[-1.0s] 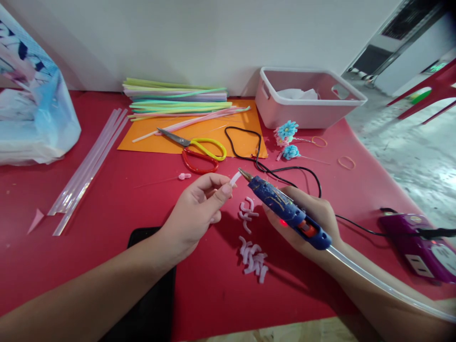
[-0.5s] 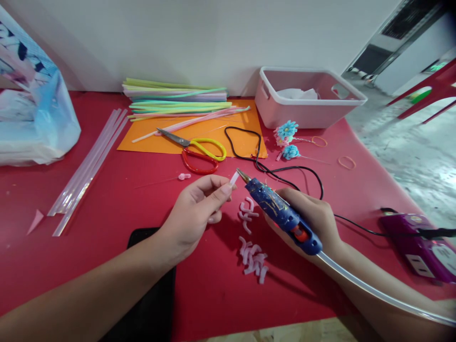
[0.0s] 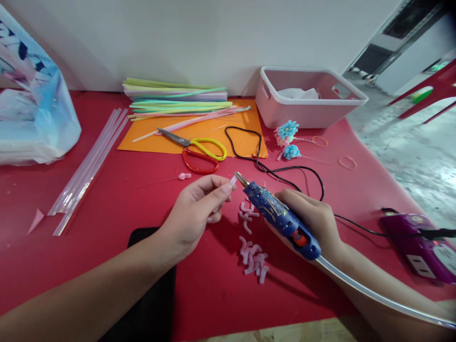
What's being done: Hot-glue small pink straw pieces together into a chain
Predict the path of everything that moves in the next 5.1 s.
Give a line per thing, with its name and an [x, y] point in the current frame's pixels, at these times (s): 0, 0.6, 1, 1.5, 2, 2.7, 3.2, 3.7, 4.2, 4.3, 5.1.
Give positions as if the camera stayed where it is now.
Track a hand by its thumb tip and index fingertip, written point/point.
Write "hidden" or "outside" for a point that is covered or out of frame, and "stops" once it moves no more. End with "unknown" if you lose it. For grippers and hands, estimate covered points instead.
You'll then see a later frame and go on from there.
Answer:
blue hot glue gun: [279, 217] [287, 209] [286, 213] [286, 214] [284, 215] [282, 219] [280, 225] [278, 228] [279, 229] [279, 229] [292, 220]
right hand: [270, 213]/[270, 212] [270, 209]/[274, 207] [270, 214]/[274, 211] [270, 216]/[273, 211] [268, 215]/[271, 211] [273, 211]/[270, 213] [272, 219]/[267, 216] [271, 218]/[267, 218] [271, 216]/[267, 219] [271, 217]/[267, 219] [268, 216]/[281, 222]

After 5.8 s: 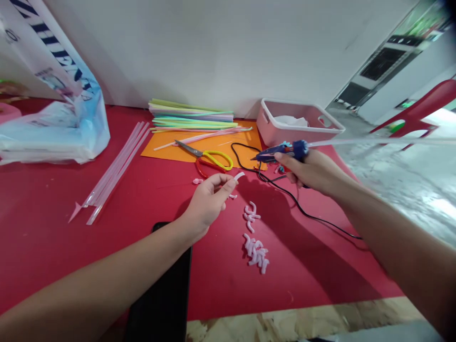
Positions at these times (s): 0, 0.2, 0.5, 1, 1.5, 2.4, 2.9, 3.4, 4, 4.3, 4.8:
blue hot glue gun: [282, 154] [273, 146] [265, 142] [253, 135] [281, 126] [279, 210] [275, 208] stops
right hand: [275, 155]/[292, 178] [261, 148]/[280, 167] [254, 145]/[272, 161] [245, 143]/[265, 153] [263, 142]/[272, 155] [269, 208]/[268, 205] [274, 207]/[268, 202] stops

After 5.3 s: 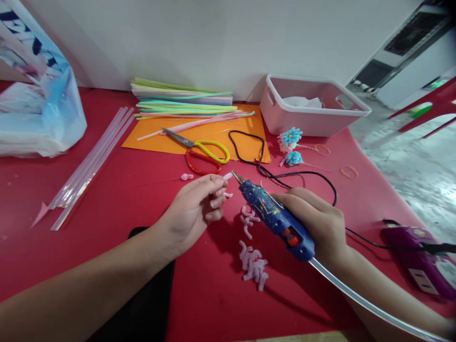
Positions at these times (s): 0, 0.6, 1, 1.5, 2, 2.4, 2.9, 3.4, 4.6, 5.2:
left hand: [228, 180]/[217, 193] [233, 184]/[225, 192] [238, 185]/[228, 191] [237, 185]/[228, 191] [237, 186]/[227, 193] [239, 186]/[228, 193] [238, 186]/[227, 192] [237, 185]/[228, 193] [235, 184]/[229, 193] [233, 184]/[229, 193]

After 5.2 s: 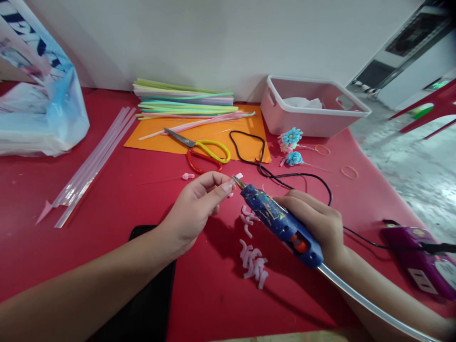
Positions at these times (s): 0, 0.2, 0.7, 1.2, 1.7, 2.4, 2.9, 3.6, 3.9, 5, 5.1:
blue hot glue gun: [279, 222] [278, 224] [301, 207] [298, 184] [296, 183] [291, 184] [310, 185] [328, 196] [326, 202] [283, 210] [283, 211]
small pink straw piece: [237, 179] [234, 177] [242, 184] [259, 214] [259, 214] [258, 215] [256, 214] [255, 214] [254, 214] [230, 185] [230, 185]
left hand: [233, 184]/[229, 192] [233, 184]/[228, 191] [243, 190]/[233, 198] [258, 214]/[251, 225] [252, 208]/[250, 213] [245, 221]/[249, 221] [247, 221]/[246, 232] [251, 220]/[245, 237] [250, 221]/[248, 235] [222, 192]/[224, 204] [221, 192]/[225, 204]
right hand: [273, 216]/[268, 212] [273, 217]/[267, 213] [274, 205]/[276, 205] [268, 205]/[271, 199] [265, 209]/[271, 199] [262, 208]/[266, 200] [262, 217]/[271, 201] [262, 210]/[272, 205] [261, 211]/[266, 211] [274, 214]/[273, 214] [273, 213]/[273, 215]

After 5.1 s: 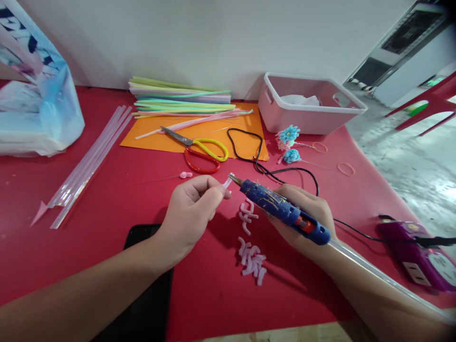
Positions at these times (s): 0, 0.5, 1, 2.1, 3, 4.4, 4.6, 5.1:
blue hot glue gun: [281, 208] [281, 207] [283, 205] [284, 212] [285, 214] [289, 212] [286, 216] [294, 210]
left hand: [219, 190]/[222, 202] [219, 189]/[223, 201] [220, 189]/[225, 200] [222, 186]/[226, 198] [223, 188]/[228, 199] [226, 186]/[231, 197] [224, 185]/[230, 198] [225, 188]/[229, 201]

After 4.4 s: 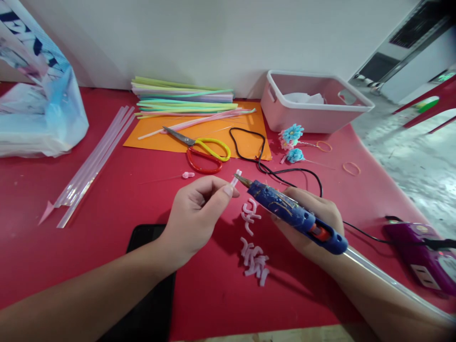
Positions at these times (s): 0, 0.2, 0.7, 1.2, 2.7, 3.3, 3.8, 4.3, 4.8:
blue hot glue gun: [293, 213] [289, 217] [298, 211] [292, 210] [296, 215] [299, 216] [331, 187] [320, 180] [298, 182]
small pink straw piece: [235, 180] [236, 177] [236, 181] [234, 180] [237, 187] [237, 185] [251, 197] [258, 210] [266, 221]
left hand: [228, 187]/[233, 198] [227, 186]/[232, 198] [227, 189]/[231, 202] [225, 188]/[231, 200] [230, 196]/[229, 211] [229, 196]/[229, 209] [242, 206]/[241, 221] [245, 219]/[246, 231] [248, 226]/[246, 233]
right hand: [274, 212]/[282, 216] [273, 214]/[277, 216] [271, 210]/[278, 212] [271, 212]/[279, 215] [274, 214]/[279, 217] [273, 214]/[276, 216] [281, 197]/[286, 202] [269, 207]/[279, 196] [271, 207]/[273, 204]

